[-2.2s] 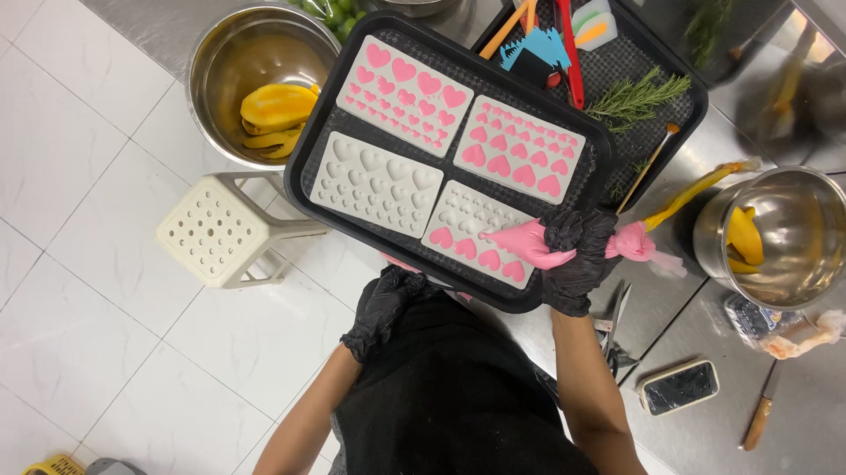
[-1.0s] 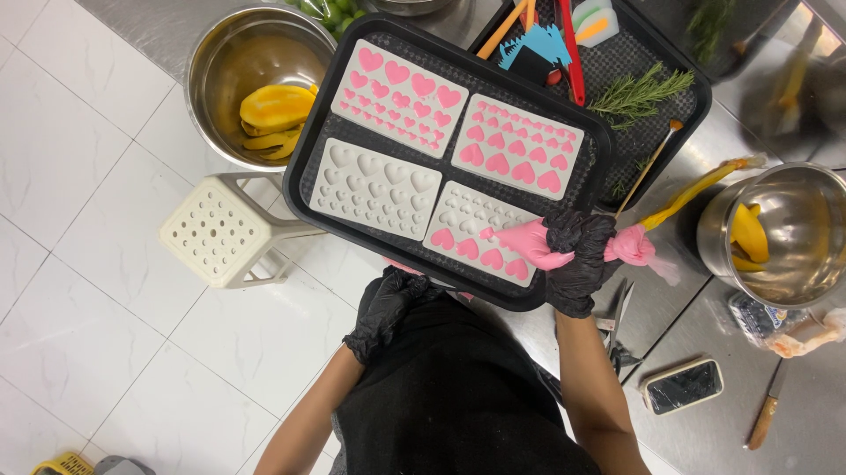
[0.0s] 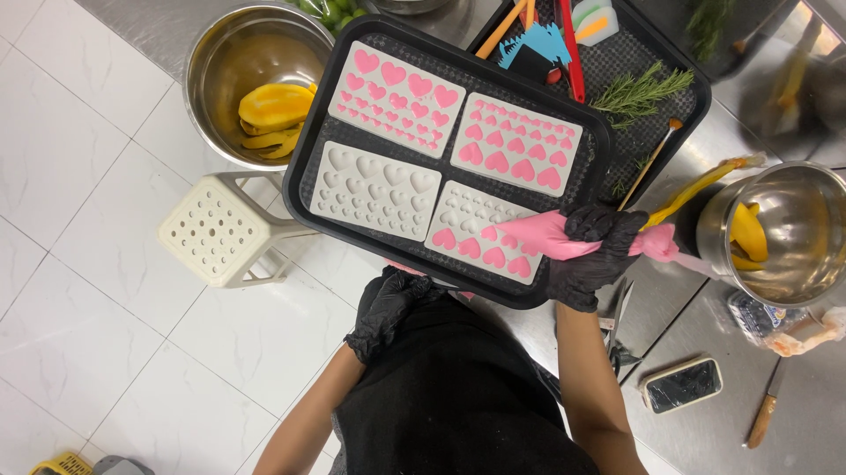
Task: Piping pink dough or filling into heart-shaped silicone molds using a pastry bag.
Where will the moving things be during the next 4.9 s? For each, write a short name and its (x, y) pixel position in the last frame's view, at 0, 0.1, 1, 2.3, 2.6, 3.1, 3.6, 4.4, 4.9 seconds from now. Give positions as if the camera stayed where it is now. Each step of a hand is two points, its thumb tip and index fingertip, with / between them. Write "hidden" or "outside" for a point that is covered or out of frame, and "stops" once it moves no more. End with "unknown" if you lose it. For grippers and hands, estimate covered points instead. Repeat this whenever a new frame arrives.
pink piping bag: (566, 235) (566, 230) (531, 237) (535, 242) (541, 239) (557, 232) (524, 228) (514, 228) (518, 232)
right hand: (632, 224)/(599, 239) (616, 219)/(637, 207) (576, 212)/(562, 229) (581, 221)/(562, 238) (591, 219)/(570, 234) (606, 229)/(630, 217) (576, 200)/(555, 218) (546, 201)/(535, 213) (550, 205)/(538, 221)

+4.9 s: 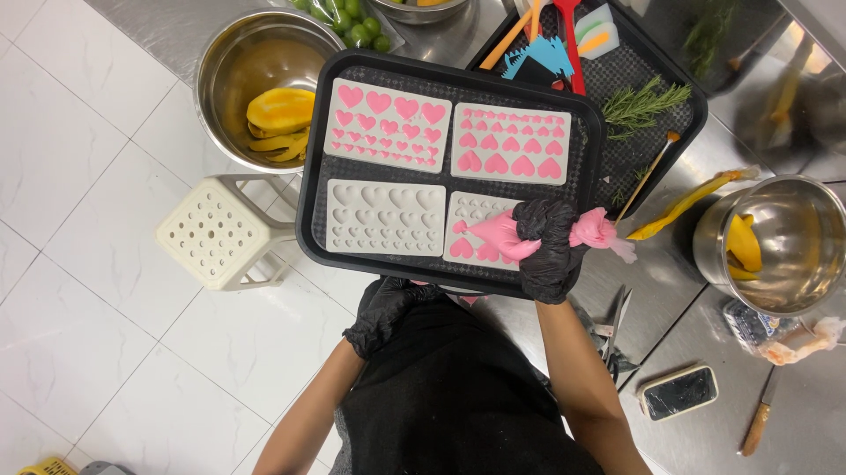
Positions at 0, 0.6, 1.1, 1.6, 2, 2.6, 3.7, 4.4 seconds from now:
pink piping bag: (518, 234) (526, 227) (533, 212) (517, 215) (519, 212) (523, 217) (538, 217) (538, 218)
right hand: (550, 207)/(539, 223) (575, 199)/(553, 218) (589, 190)/(576, 199) (564, 186)/(549, 205) (565, 183)/(550, 204) (569, 191)/(552, 207) (588, 187)/(581, 198) (583, 194)/(571, 204)

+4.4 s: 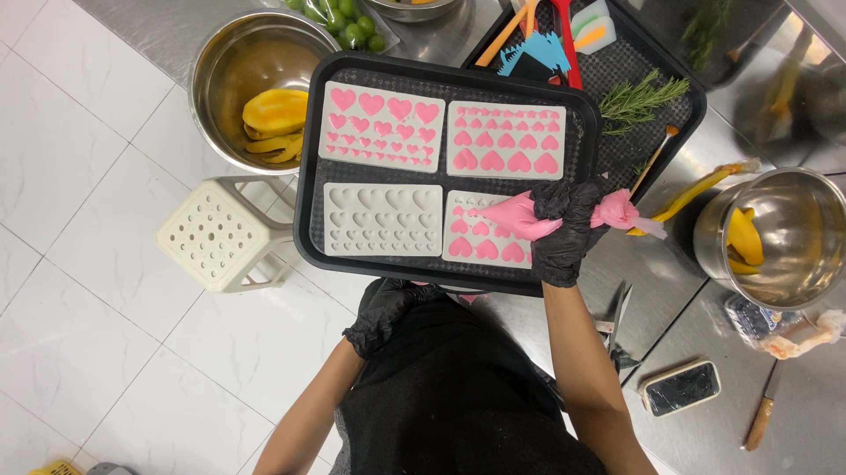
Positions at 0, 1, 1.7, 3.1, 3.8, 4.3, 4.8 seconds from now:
pink piping bag: (535, 215) (551, 220) (548, 219) (567, 220) (563, 226) stops
left hand: (412, 302)/(415, 284) (420, 288)/(415, 273) (411, 298)/(409, 287) (416, 288)/(412, 281) stops
right hand: (581, 189)/(568, 200) (608, 194)/(609, 188) (600, 196)/(598, 197) (614, 214)/(636, 203) (624, 210)/(620, 209) (623, 209)/(612, 218) (626, 210)/(619, 215)

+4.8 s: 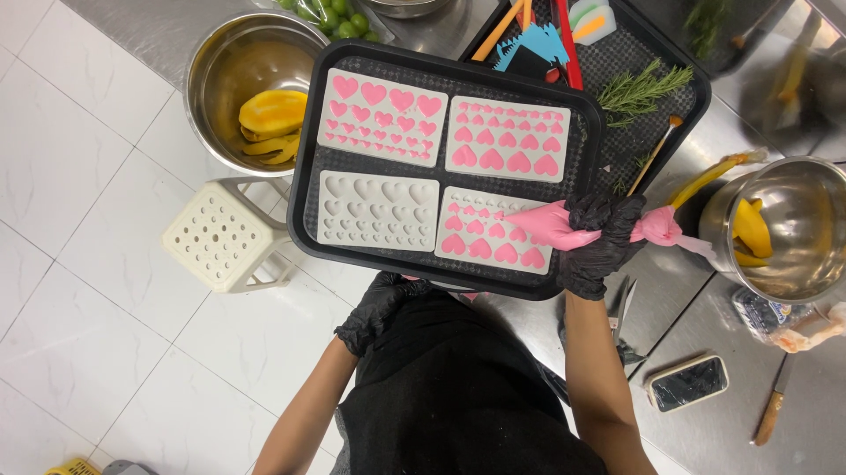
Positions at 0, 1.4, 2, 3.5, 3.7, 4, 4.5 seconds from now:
pink piping bag: (566, 226) (576, 229) (574, 229) (597, 236) (595, 236) stops
right hand: (626, 205)/(620, 210) (643, 210)/(624, 222) (637, 211)/(621, 222) (657, 228)/(667, 213) (660, 231)/(656, 227) (646, 230)/(646, 209) (656, 221)/(633, 235)

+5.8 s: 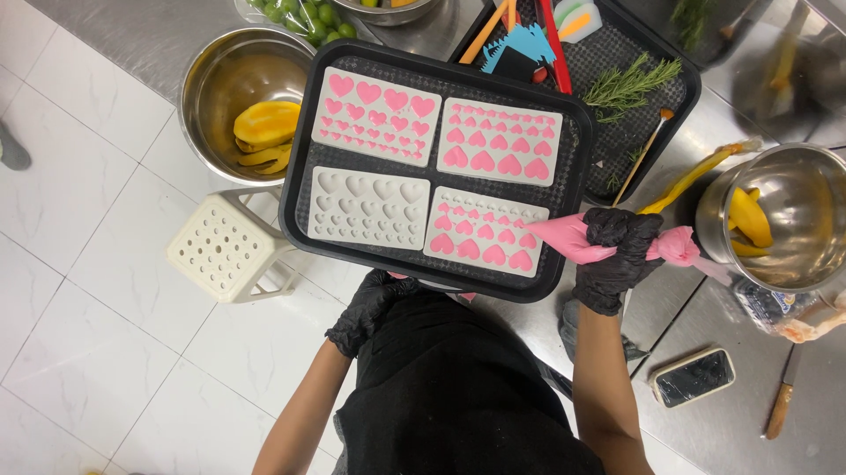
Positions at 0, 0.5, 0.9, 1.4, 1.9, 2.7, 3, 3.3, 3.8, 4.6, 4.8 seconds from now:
pink piping bag: (584, 239) (591, 237) (596, 237) (610, 237) (604, 243) (600, 243) (601, 241) (602, 245) (614, 241) (604, 234) (603, 236)
right hand: (648, 223)/(620, 235) (662, 225)/(634, 234) (669, 219)/(647, 229) (686, 232)/(682, 219) (679, 226)/(656, 241) (666, 229)/(647, 234) (645, 229)/(666, 216) (636, 229)/(674, 225) (661, 239)/(688, 227) (673, 217)/(646, 232) (670, 223)/(650, 230)

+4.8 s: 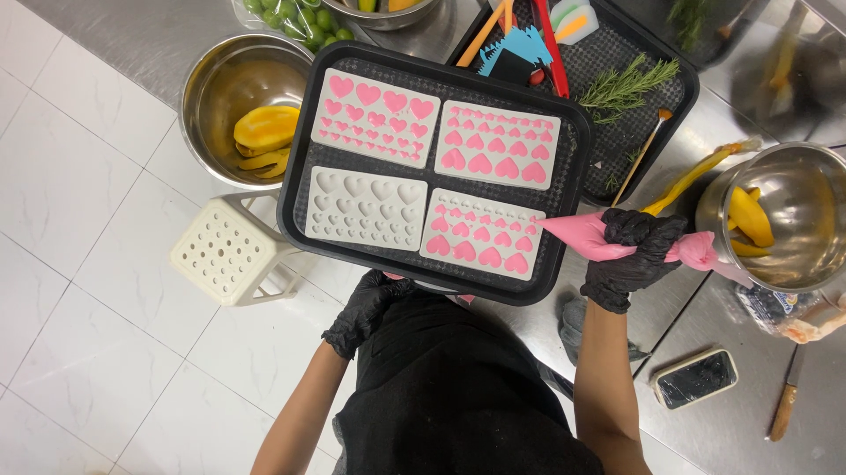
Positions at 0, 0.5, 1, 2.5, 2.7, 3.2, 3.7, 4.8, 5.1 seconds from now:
pink piping bag: (603, 236) (604, 236) (605, 231) (593, 232) (590, 230) (576, 228) (576, 230) (565, 224) (566, 226)
right hand: (669, 222)/(650, 230) (650, 226)/(662, 218) (654, 229)/(686, 214) (631, 224)/(658, 212) (627, 222)/(656, 209) (631, 210)/(613, 221) (635, 214)/(609, 226) (617, 206)/(606, 216) (620, 206)/(602, 221)

